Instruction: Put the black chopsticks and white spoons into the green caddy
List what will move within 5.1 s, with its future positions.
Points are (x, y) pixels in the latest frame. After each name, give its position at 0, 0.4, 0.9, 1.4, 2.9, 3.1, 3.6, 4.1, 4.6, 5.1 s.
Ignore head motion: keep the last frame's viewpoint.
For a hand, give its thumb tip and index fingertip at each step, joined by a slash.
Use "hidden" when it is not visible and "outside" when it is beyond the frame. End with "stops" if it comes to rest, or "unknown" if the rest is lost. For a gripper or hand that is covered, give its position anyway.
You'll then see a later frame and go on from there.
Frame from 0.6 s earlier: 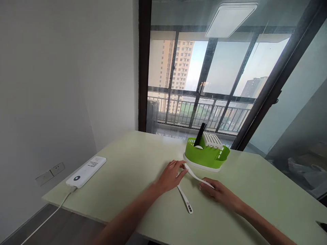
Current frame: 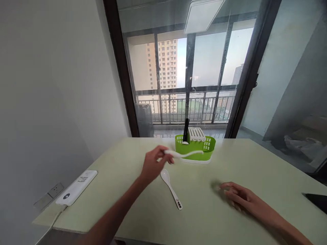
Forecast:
white spoon: (181, 155) (173, 132) (176, 136) (179, 138) (177, 137) (177, 137) hidden hidden hidden hidden
white spoon: (171, 188) (171, 188) (171, 188) (171, 188) (155, 154) (162, 137) (174, 129) (182, 125) (182, 122) (173, 124)
left hand: (173, 154)/(169, 154) (169, 123)/(165, 129) (175, 128)/(170, 133) (181, 132)/(173, 140) (159, 152)/(156, 149) (165, 132)/(160, 135) (174, 121)/(170, 123) (179, 114)/(179, 116) (179, 113)/(180, 115) (169, 114)/(169, 115)
right hand: (226, 192)/(220, 191) (238, 204)/(232, 205) (239, 203)/(234, 206) (237, 203)/(233, 206) (238, 200)/(233, 205) stops

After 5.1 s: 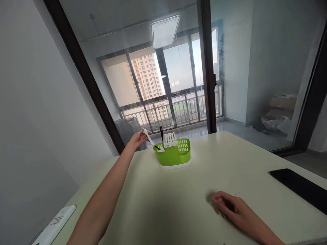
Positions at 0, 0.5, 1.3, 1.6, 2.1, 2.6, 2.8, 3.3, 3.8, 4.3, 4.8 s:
white spoon: (149, 137) (139, 136) (149, 146) (153, 144) (158, 149) (158, 149) (158, 149) hidden hidden hidden hidden
left hand: (145, 129)/(145, 130) (137, 130)/(136, 136) (151, 145)/(148, 148) (155, 143)/(150, 146) (157, 141)/(154, 138) (156, 143)/(156, 142) (152, 143)/(153, 142) (159, 157)/(162, 148) (155, 155)/(158, 147) (162, 156)/(167, 149) (165, 151)/(165, 149)

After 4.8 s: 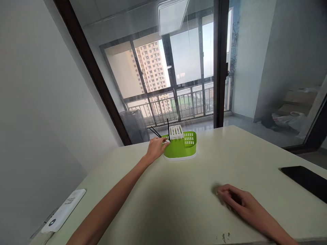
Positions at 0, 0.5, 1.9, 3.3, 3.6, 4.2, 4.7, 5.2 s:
green utensil caddy: (180, 144) (180, 144) (192, 138) (196, 137) stops
white spoon: (167, 142) (167, 142) (185, 135) stops
left hand: (169, 143)/(169, 141) (164, 142)/(169, 142) (192, 148)/(178, 139) (141, 167)/(140, 162) (142, 168)/(141, 162) stops
right hand: (220, 193)/(219, 198) (221, 194)/(220, 198) (220, 192)/(218, 198) (223, 192)/(223, 197) (224, 193)/(223, 194) (223, 192)/(221, 194) (209, 156)/(210, 145) (207, 138)/(209, 133)

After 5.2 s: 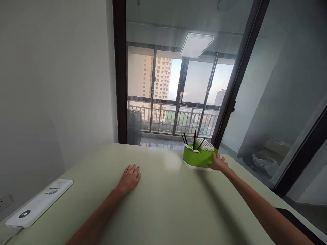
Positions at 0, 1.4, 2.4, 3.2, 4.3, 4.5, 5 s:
green utensil caddy: (199, 156) (178, 164) (176, 169) (180, 168) stops
bunch of black chopsticks: (194, 142) (194, 142) (169, 151) (169, 150) (112, 191) (106, 200) (110, 199)
left hand: (140, 174)/(139, 168) (148, 177)/(143, 164) (173, 157)/(168, 135) (167, 137)/(166, 142) (127, 161)/(126, 163) (123, 168)/(123, 170) (126, 171)/(122, 168)
right hand: (209, 159)/(211, 155) (195, 185)/(186, 168) (191, 187)/(191, 172) (193, 187)/(193, 177) (194, 191)/(192, 182) (194, 192)/(192, 183) (192, 193)/(191, 185)

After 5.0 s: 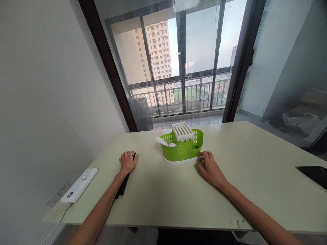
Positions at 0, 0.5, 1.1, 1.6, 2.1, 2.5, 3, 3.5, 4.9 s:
white spoon: (162, 142) (162, 142) (167, 142) (168, 139) (167, 136) (165, 133) (144, 131) (131, 175) (134, 173)
white spoon: hidden hidden hidden hidden hidden (167, 134) (145, 132) (134, 173) (139, 166)
white spoon: (173, 145) (173, 145) (175, 142) (173, 137) (170, 135) (167, 128) (143, 123) (141, 165) (145, 166)
left hand: (137, 155)/(134, 152) (156, 142)/(155, 133) (178, 147)/(175, 143) (175, 141)/(172, 140) (171, 137)/(166, 137) (166, 126)/(161, 130) (136, 121)/(138, 128) (141, 155)/(133, 159) (205, 156)/(200, 137)

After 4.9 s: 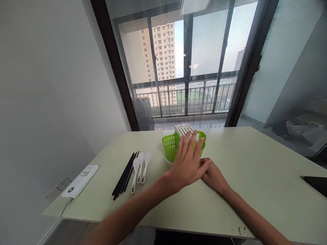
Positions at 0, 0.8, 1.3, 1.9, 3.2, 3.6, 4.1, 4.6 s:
green utensil caddy: (180, 146) (148, 137) (145, 137) (142, 136) stops
left hand: (208, 159)/(204, 139) (144, 133)/(143, 127) (140, 133)/(140, 127) (170, 193)/(172, 176) (165, 192)/(169, 179) (165, 192)/(169, 179) (131, 174)/(128, 167) (129, 179)/(121, 169)
right hand: (200, 168)/(198, 165) (200, 167)/(198, 164) (201, 167)/(198, 164) (196, 173)/(192, 166) (191, 197)/(187, 180) (191, 197)/(187, 180) stops

